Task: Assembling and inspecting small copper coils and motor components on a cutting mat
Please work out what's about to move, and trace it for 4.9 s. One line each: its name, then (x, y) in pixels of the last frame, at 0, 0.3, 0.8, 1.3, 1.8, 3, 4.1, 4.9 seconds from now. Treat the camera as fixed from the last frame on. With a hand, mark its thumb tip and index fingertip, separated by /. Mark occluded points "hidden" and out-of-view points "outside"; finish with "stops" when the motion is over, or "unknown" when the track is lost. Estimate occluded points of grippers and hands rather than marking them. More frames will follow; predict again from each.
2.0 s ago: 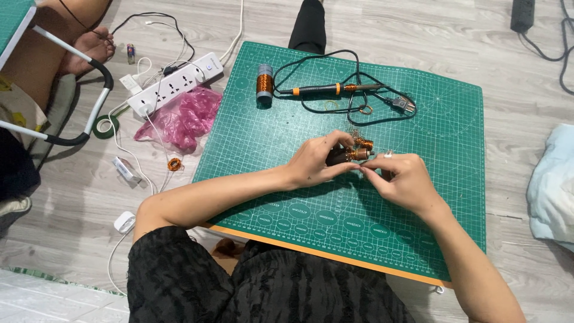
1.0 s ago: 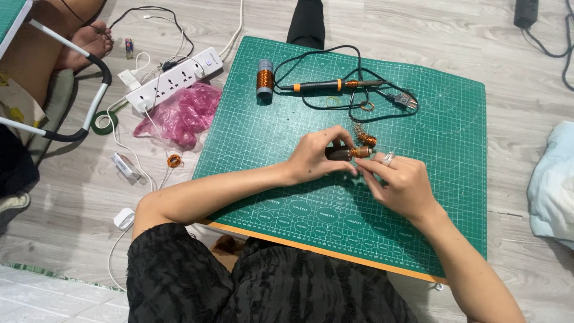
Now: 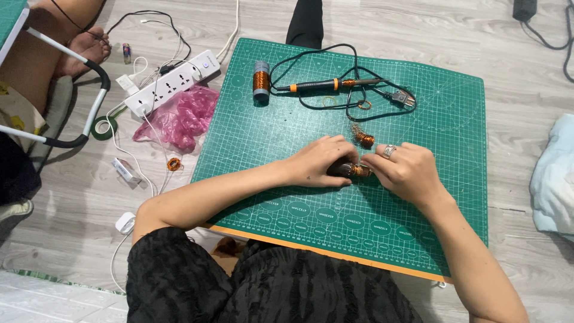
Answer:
small motor armature with copper windings: (353, 170) (353, 166) (347, 145) (332, 133) (330, 125) (350, 200) (224, 30) (282, 78)
left hand: (352, 185)/(355, 161) (354, 178)/(358, 161) (347, 147)/(354, 140) (333, 123)/(343, 129) (330, 117)/(340, 122) (355, 213)/(358, 203) (232, 30)/(223, 30) (298, 77)/(298, 75)
right hand: (364, 157)/(369, 159) (362, 155)/(369, 159) (386, 135)/(388, 120) (398, 130)/(404, 111) (387, 139)/(402, 105) (435, 125)/(412, 117) (465, 117)/(446, 101) (452, 131)/(464, 92)

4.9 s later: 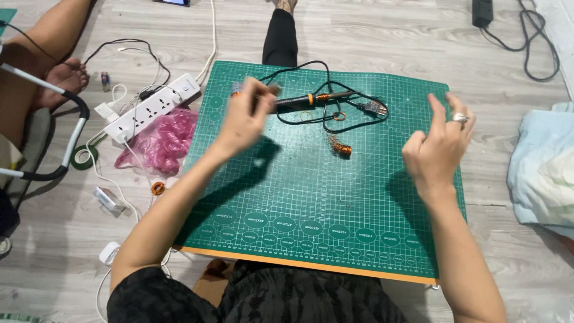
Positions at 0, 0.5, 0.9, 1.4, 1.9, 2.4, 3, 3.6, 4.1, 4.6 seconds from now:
small motor armature with copper windings: (257, 99) (319, 157) (330, 171) (329, 176) (323, 171) (326, 169) (332, 159) (335, 177) (331, 159) (330, 158)
left hand: (273, 96)/(273, 95) (326, 165)/(322, 153) (333, 181)/(332, 169) (325, 184)/(331, 168) (321, 176)/(328, 133) (327, 177)/(334, 160) (329, 172)/(333, 151) (332, 183)/(341, 165) (329, 169)/(331, 153) (327, 168)/(330, 154)
right hand: (422, 137)/(428, 100) (335, 171)/(333, 165) (342, 166)/(335, 163) (338, 161)/(341, 162) (334, 168)/(338, 170) (335, 168)/(338, 170) (342, 166)/(342, 173) (343, 155)/(346, 159) (337, 169)/(341, 171) (339, 167)/(342, 168)

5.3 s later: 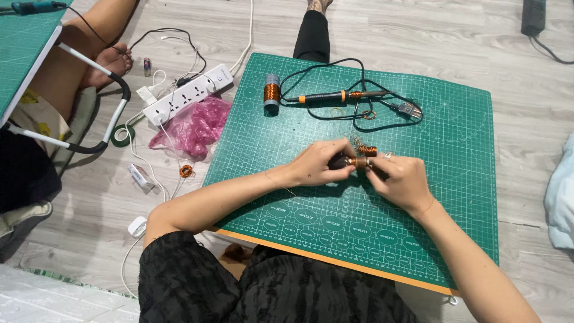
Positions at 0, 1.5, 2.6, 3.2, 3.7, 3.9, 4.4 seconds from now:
small motor armature with copper windings: (352, 162) (350, 170) (354, 155) (350, 146) (351, 146) (351, 147) (350, 159)
left hand: (353, 172)/(352, 161) (354, 180)/(358, 167) (353, 166)/(354, 153) (350, 149)/(349, 143) (350, 148)/(348, 145) (350, 149)/(349, 145) (352, 164)/(349, 161)
right hand: (366, 166)/(367, 166) (360, 172)/(362, 173) (363, 169)/(355, 163) (361, 173)/(354, 160) (369, 235)/(346, 184) (384, 206)/(363, 204) (494, 125)/(477, 135)

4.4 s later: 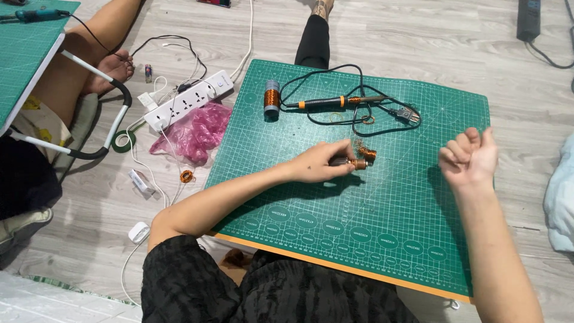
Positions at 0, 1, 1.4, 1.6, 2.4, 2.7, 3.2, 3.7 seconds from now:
small motor armature with copper windings: (352, 163) (351, 161) (352, 159) (351, 156) (356, 149) (356, 156) (344, 156) (347, 149)
left hand: (353, 168)/(351, 165) (353, 165)/(349, 162) (353, 162)/(349, 160) (352, 161)/(348, 159) (359, 148)/(353, 150) (358, 154)/(352, 155) (353, 164)/(355, 152) (350, 155)/(348, 148)
right hand: (493, 128)/(477, 139) (570, 148)/(521, 169) (561, 160)/(499, 159) (532, 149)/(483, 153) (338, 226)/(302, 221) (505, 65)/(537, 32) (346, 171)/(349, 147) (361, 159)/(363, 153)

